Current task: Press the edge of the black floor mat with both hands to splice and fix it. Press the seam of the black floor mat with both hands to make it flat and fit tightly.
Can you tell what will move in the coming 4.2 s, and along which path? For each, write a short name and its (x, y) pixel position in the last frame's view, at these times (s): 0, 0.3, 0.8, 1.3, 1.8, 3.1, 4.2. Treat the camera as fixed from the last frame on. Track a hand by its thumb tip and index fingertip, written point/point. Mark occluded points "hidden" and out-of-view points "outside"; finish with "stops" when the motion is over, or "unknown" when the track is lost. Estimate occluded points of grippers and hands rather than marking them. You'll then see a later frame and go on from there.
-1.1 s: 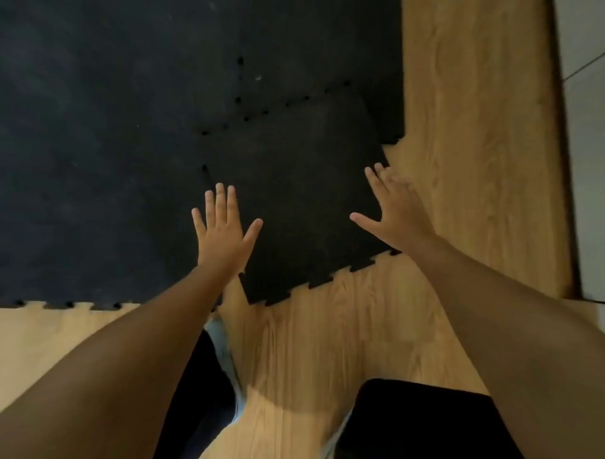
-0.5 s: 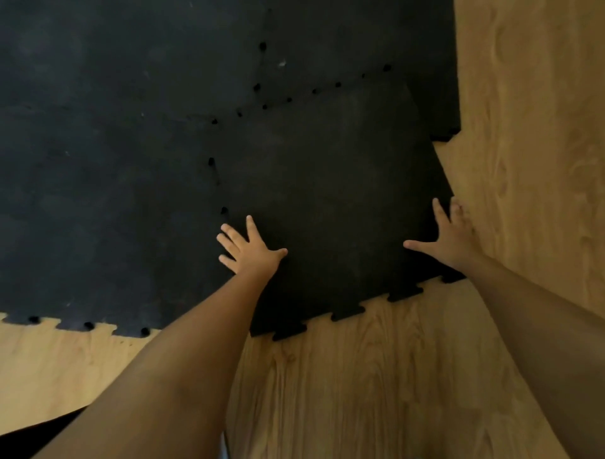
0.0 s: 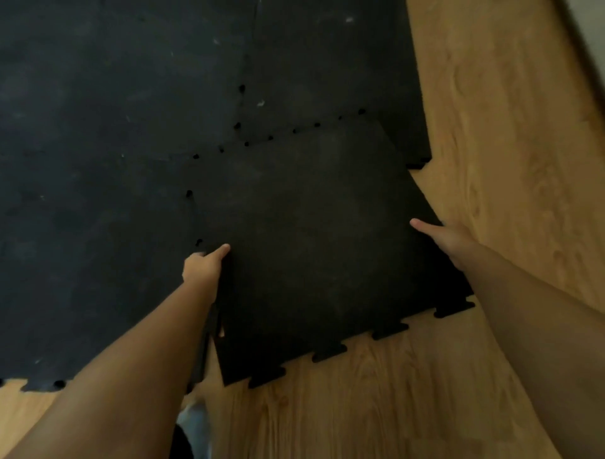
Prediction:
black interlocking floor mat tile: (317, 237) (306, 251) (339, 275) (331, 274) (331, 270) (330, 257) (330, 257)
left hand: (225, 246)/(204, 259) (209, 232)/(185, 241) (242, 258)/(222, 260) (245, 259)/(223, 267) (234, 259)/(219, 258) (203, 357)/(179, 329) (259, 412)/(215, 352)
right hand: (411, 219)/(439, 225) (426, 231)/(453, 240) (453, 294)/(475, 305) (445, 295)/(453, 312) (442, 296)/(462, 307) (230, 342)/(219, 301) (219, 345)/(205, 306)

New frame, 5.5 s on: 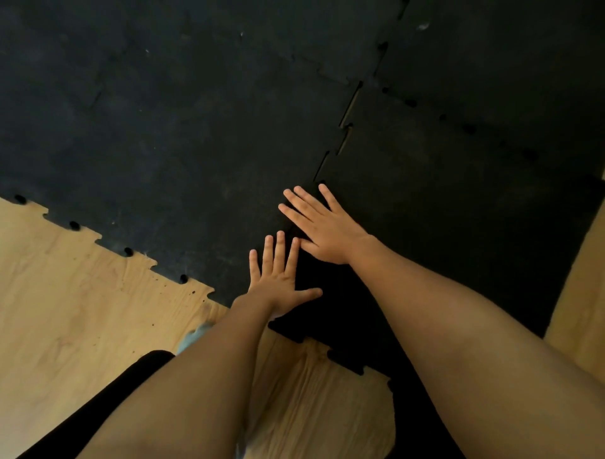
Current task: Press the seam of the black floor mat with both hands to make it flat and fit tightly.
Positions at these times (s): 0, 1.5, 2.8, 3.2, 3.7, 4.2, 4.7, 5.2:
left hand: (320, 288)/(293, 236) (370, 161)/(357, 124) (401, 63)/(393, 36) (404, 67)/(398, 41) (439, 146)/(440, 113) (468, 177)/(475, 137) (486, 205)/(507, 160) (463, 169)/(475, 123)
right hand: (296, 237)/(281, 202) (364, 121)/(376, 85) (415, 57)/(441, 49) (417, 54)/(442, 47) (451, 131)/(475, 105) (473, 169)/(504, 143) (514, 195)/(572, 177) (465, 234)/(513, 202)

